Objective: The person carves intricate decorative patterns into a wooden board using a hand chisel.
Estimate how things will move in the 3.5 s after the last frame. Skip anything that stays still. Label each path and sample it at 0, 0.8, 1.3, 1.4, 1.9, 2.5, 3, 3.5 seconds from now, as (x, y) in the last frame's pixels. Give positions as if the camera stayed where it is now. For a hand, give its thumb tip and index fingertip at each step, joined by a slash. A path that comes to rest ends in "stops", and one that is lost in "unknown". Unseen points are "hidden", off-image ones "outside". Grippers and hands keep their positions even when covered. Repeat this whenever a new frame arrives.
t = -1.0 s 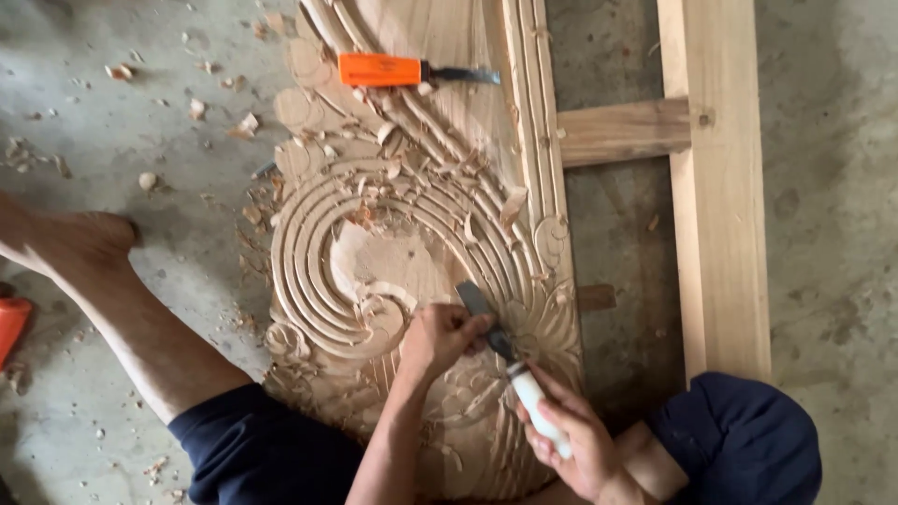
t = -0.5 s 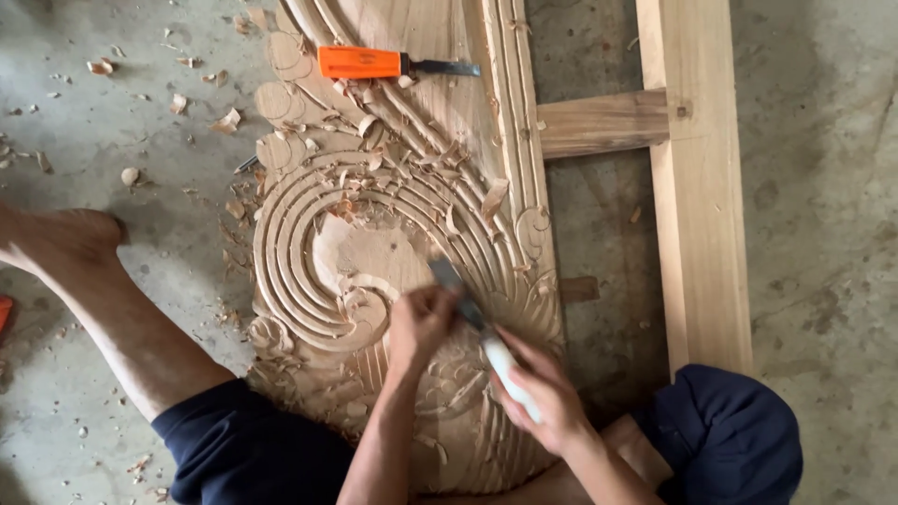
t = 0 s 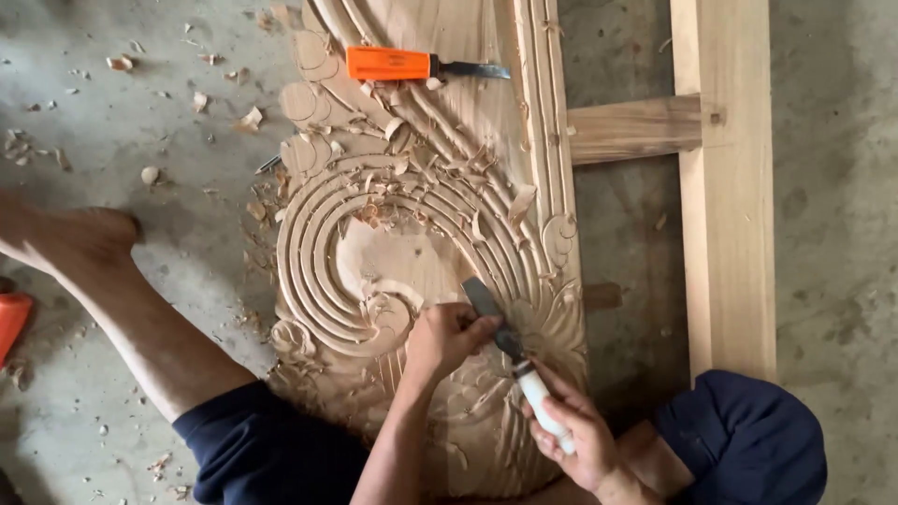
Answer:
white-handled chisel: (522, 366) (503, 343) (503, 342) (506, 333) (498, 313) (483, 331) (507, 376) (501, 348)
left hand: (491, 323)/(482, 332) (471, 296)/(469, 307) (475, 295)/(477, 294) (478, 294)/(480, 288) (471, 285)/(474, 281) (456, 294)/(462, 293) (511, 348)/(493, 352) (494, 312)/(497, 333)
right hand: (546, 403)/(531, 365) (530, 372)/(511, 335) (615, 376)/(565, 349) (627, 395)/(575, 369) (603, 348)/(564, 330) (505, 387)/(505, 337) (516, 424)/(524, 381) (505, 399)/(515, 354)

